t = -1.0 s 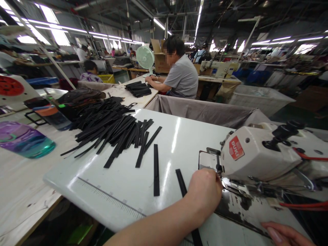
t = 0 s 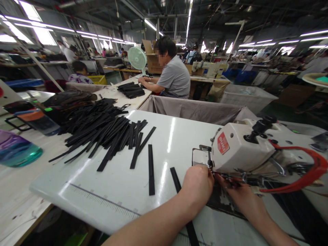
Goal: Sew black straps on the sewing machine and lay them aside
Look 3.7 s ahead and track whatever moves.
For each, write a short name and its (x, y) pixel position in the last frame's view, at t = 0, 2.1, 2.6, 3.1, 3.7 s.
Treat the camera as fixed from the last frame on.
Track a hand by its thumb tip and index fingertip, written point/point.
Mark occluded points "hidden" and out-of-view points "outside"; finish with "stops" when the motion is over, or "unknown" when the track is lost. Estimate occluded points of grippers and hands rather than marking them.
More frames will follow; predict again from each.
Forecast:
pink thread snips: (231, 182) hidden (233, 183) (240, 191) (253, 219)
left hand: (208, 173)/(210, 177) (206, 171)/(206, 175) (206, 171)/(208, 173) (206, 173)/(207, 176) (225, 199)/(231, 204)

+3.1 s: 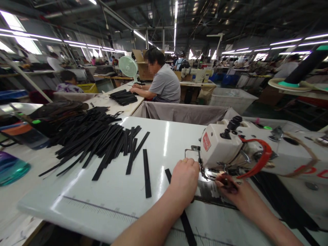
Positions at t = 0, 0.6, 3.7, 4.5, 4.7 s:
pink thread snips: (227, 183) (235, 205) (229, 184) (296, 199) (325, 205)
left hand: (197, 170)/(198, 174) (213, 191)/(218, 195) (202, 172)/(203, 176) unknown
right hand: (218, 184)/(217, 183) (228, 203)/(223, 196) (218, 182)/(215, 179) unknown

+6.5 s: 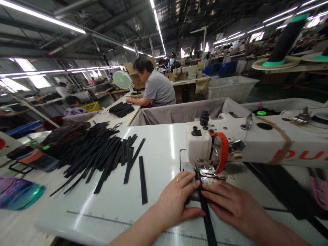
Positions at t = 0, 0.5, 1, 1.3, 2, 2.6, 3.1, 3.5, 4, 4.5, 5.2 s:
pink thread snips: (319, 189) (319, 189) (319, 189) (319, 189) (319, 189) (321, 190) (249, 180) (215, 176) (210, 181) (212, 183) (232, 174)
left hand: (207, 219)/(201, 183) (209, 219)/(202, 184) (207, 218)/(202, 184) (207, 218)/(201, 184) (204, 207)/(202, 184) (205, 193)/(207, 177) (218, 221)/(211, 185) (216, 222)/(213, 191) unknown
right hand: (211, 203)/(200, 194) (211, 203)/(201, 194) (211, 203)/(201, 194) (210, 203)/(201, 195) (211, 203)/(202, 195) outside unknown

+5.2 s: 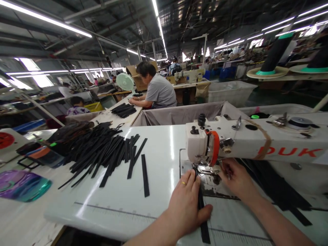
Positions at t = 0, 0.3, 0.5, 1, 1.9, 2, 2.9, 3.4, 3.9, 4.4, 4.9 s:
black fabric strap: (201, 204) (201, 203) (201, 202) (201, 200) (201, 200) (201, 200) (201, 200) (201, 201) (199, 187) (197, 182) (197, 180)
pink thread snips: (226, 171) (227, 175) (227, 177) (227, 178) (226, 172) (225, 172) (225, 173) (230, 238) (223, 217) (247, 241) (232, 227)
left hand: (213, 209)/(200, 178) (210, 204)/(200, 178) (208, 203)/(200, 177) (204, 198)/(199, 176) (203, 198)/(199, 175) (203, 199)/(199, 176) (203, 198)/(199, 177) (197, 198)/(199, 184) (195, 185)/(197, 173) (191, 181)/(196, 172) (205, 202)/(199, 184)
right hand: (217, 167)/(220, 169) (215, 171)/(221, 172) (215, 171)/(221, 172) (215, 172)/(220, 171) (218, 167)/(219, 168) (218, 167)/(219, 168) (218, 169)/(216, 168) (224, 220)/(201, 204) (223, 205)/(204, 196) (228, 224)/(220, 218) (222, 211)/(202, 202)

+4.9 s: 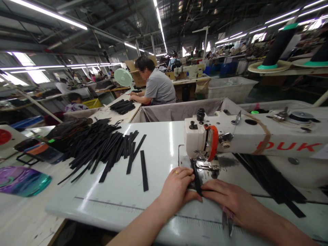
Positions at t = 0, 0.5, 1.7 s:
black fabric strap: (196, 174) (195, 170) (194, 166)
pink thread snips: (228, 219) (217, 199) (210, 191)
left hand: (203, 196)/(197, 179) (197, 181)/(196, 175) (191, 176)/(196, 170)
right hand: (219, 203)/(200, 196) (214, 187)/(197, 181) (216, 181)/(196, 172)

